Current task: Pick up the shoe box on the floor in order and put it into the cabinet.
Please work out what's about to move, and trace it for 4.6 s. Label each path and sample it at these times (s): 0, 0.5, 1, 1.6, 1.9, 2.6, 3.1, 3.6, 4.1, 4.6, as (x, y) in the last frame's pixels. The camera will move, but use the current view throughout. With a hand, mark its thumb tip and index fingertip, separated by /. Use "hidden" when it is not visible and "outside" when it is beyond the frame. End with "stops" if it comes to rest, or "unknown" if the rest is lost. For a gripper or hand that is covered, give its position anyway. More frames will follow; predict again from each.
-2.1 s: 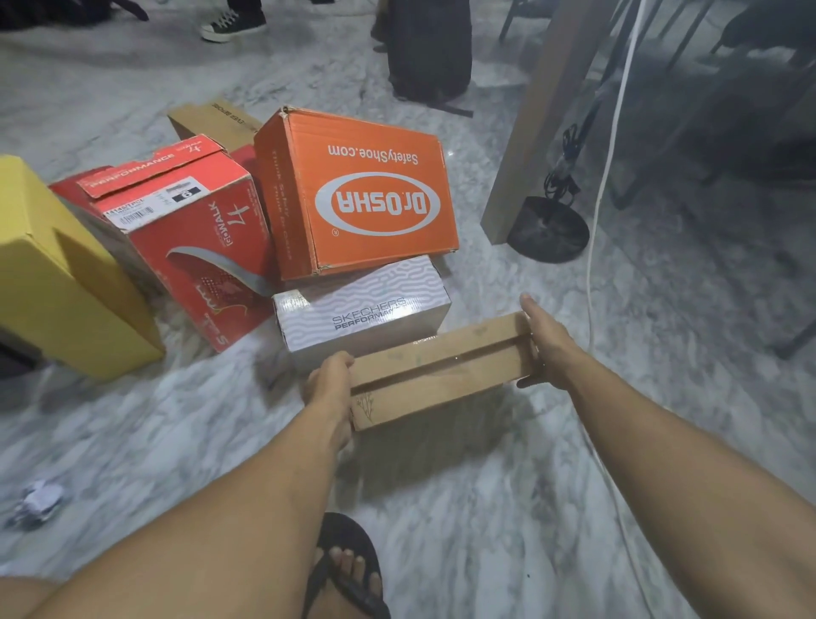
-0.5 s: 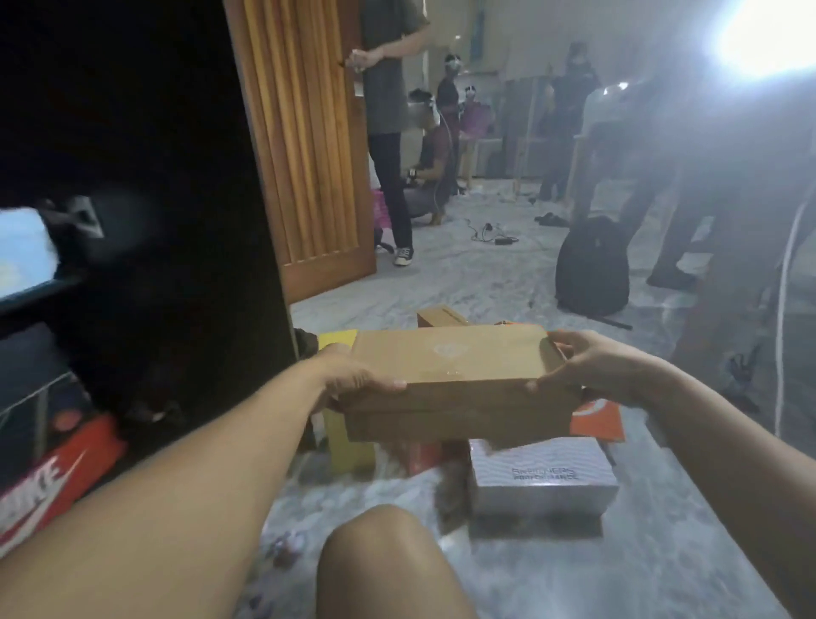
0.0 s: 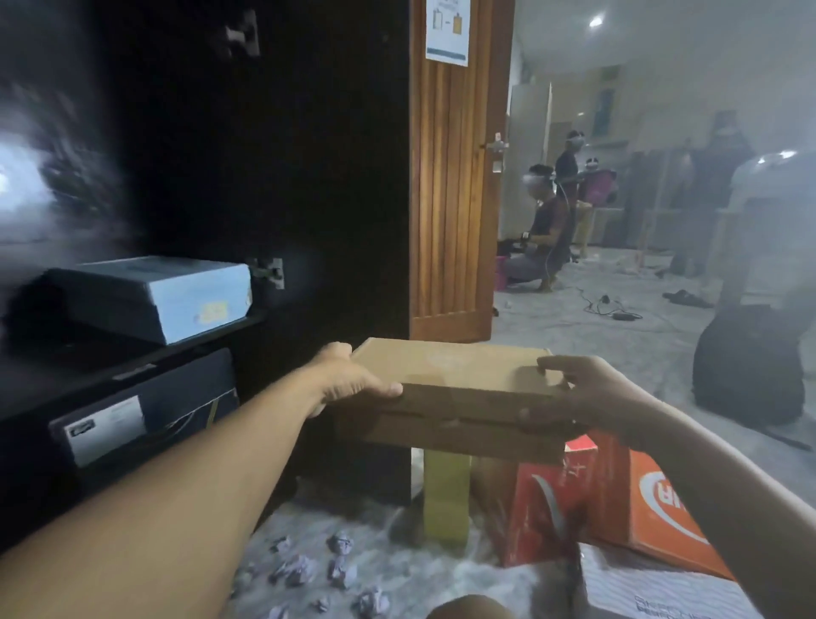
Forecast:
plain brown cardboard shoe box: (453, 398) (351, 317) (254, 270) (191, 246) (174, 239) (164, 243) (153, 239) (153, 239) hidden hidden
orange Dr. OSHA shoe box: (657, 508) (657, 508) (657, 508) (657, 508) (657, 508) (657, 508) (657, 508) (657, 508) (657, 508) (679, 493)
left hand: (399, 386)/(359, 357) (297, 312)/(255, 276) (196, 261)/(151, 224) (133, 237)/(128, 211) (192, 236)/(146, 211) (170, 253)/(118, 209) (252, 284)/(225, 253) (515, 417)/(489, 398) (648, 532)/(619, 506) (651, 512)/(608, 475)
right hand: (521, 422)/(533, 364) (407, 339)/(432, 294) (295, 287)/(341, 248) (224, 223)/(229, 233) (231, 250)/(211, 224) (223, 288)/(210, 263) (292, 288)/(297, 274) (576, 390)/(582, 382) (742, 541)/(747, 541) (743, 546)/(747, 547)

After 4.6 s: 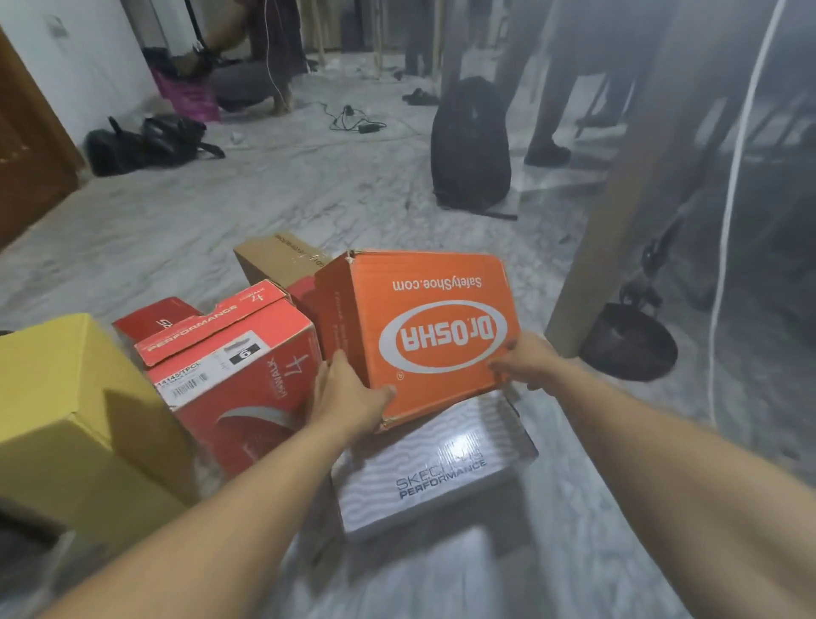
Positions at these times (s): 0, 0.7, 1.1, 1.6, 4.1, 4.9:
orange Dr. OSHA shoe box: (423, 334) (430, 308) (441, 287) (452, 293) hidden hidden
left hand: (395, 381)/(342, 349) (396, 356)/(345, 318) (394, 348)/(353, 305) (391, 378)/(335, 326) unknown
right hand: (488, 360)/(490, 357) (485, 319)/(512, 315) (512, 302)/(542, 293) (539, 310)/(565, 297) unknown

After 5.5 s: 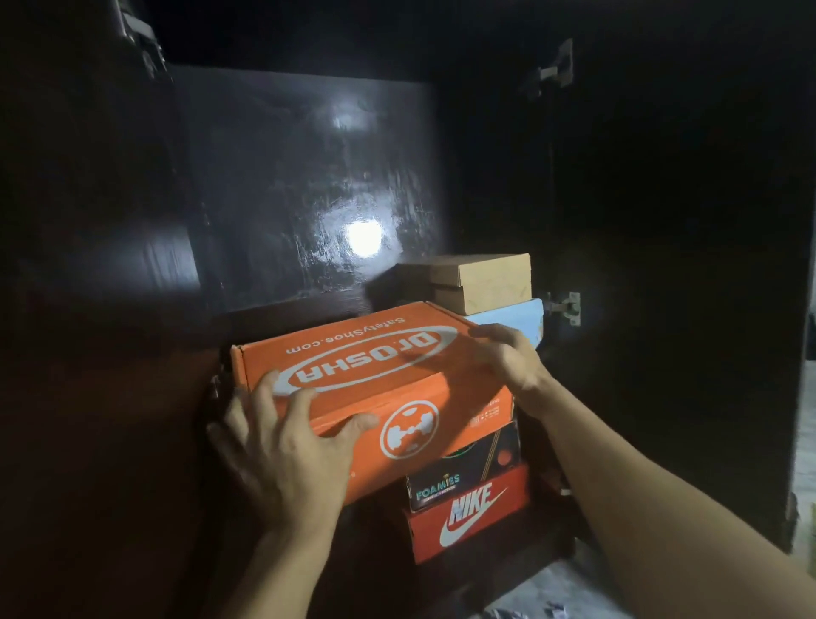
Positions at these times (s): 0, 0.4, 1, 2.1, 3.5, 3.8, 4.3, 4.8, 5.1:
orange Dr. OSHA shoe box: (376, 393) (361, 379) (342, 362) hidden hidden hidden (404, 354) stops
white wavy-patterned Skechers shoe box: hidden hidden hidden hidden hidden outside (736, 454) (554, 260) (517, 240)

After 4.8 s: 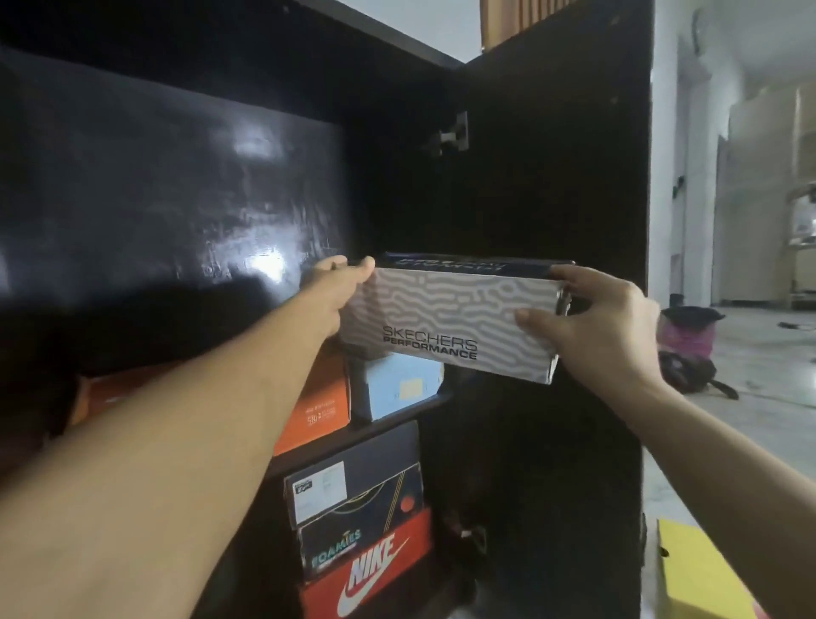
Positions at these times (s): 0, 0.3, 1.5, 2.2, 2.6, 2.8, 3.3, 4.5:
white wavy-patterned Skechers shoe box: (453, 316) (417, 290) (373, 277) (388, 274) stops
left hand: (379, 258)/(355, 262) (379, 243)/(355, 254) (382, 303)/(364, 294) (752, 569)/(695, 507) outside outside outside outside
right hand: (516, 311)/(549, 269) (461, 282)/(488, 249) (436, 322)/(414, 303) outside outside outside outside outside

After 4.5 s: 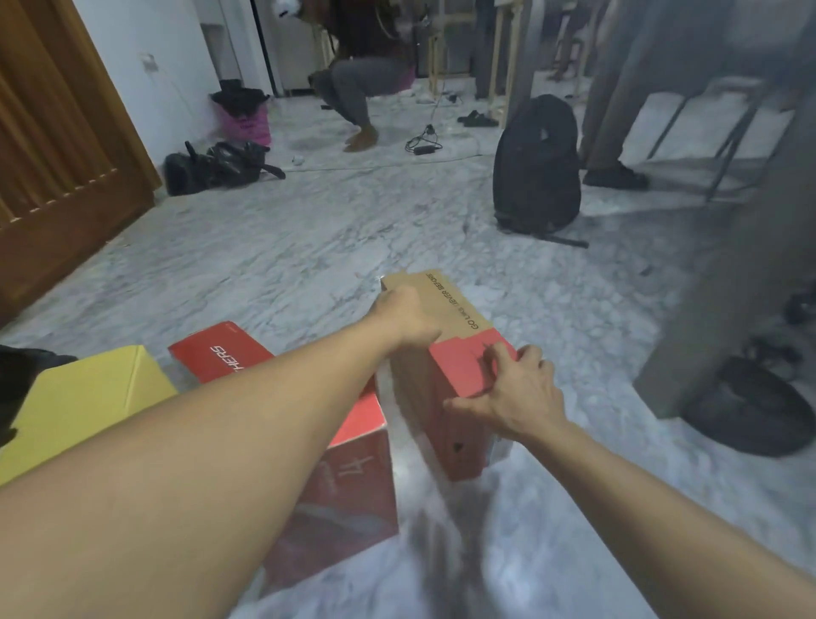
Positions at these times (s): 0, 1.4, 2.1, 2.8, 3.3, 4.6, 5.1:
tan Skechers shoe box with red end: (449, 364) (674, 448) hidden hidden hidden hidden hidden
left hand: (439, 325)/(417, 322) (560, 397)/(541, 400) unknown
right hand: (443, 405)/(486, 363) (751, 325)/(740, 331) unknown

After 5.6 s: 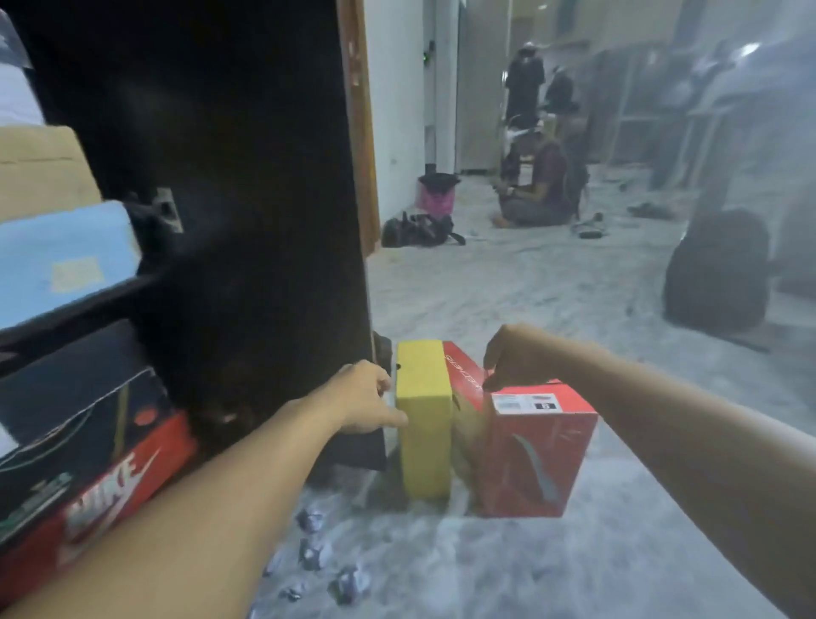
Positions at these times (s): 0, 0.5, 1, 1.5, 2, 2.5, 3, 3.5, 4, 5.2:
red Skechers GOwalk 4 shoe box: (535, 449) (541, 426) (530, 464) (495, 523) (464, 507) (295, 427) outside hidden hidden hidden
left hand: (414, 418)/(393, 390) (512, 393)/(489, 403) (477, 439)/(484, 436) (421, 450)/(443, 489) (397, 482)/(402, 488) (163, 402)/(194, 412) outside unknown
right hand: (481, 385)/(494, 375) (565, 403)/(574, 388) (580, 411)/(578, 443) (540, 520)/(556, 510) (531, 511)/(543, 482) (413, 422)/(426, 372) (162, 172)/(250, 138) outside outside outside

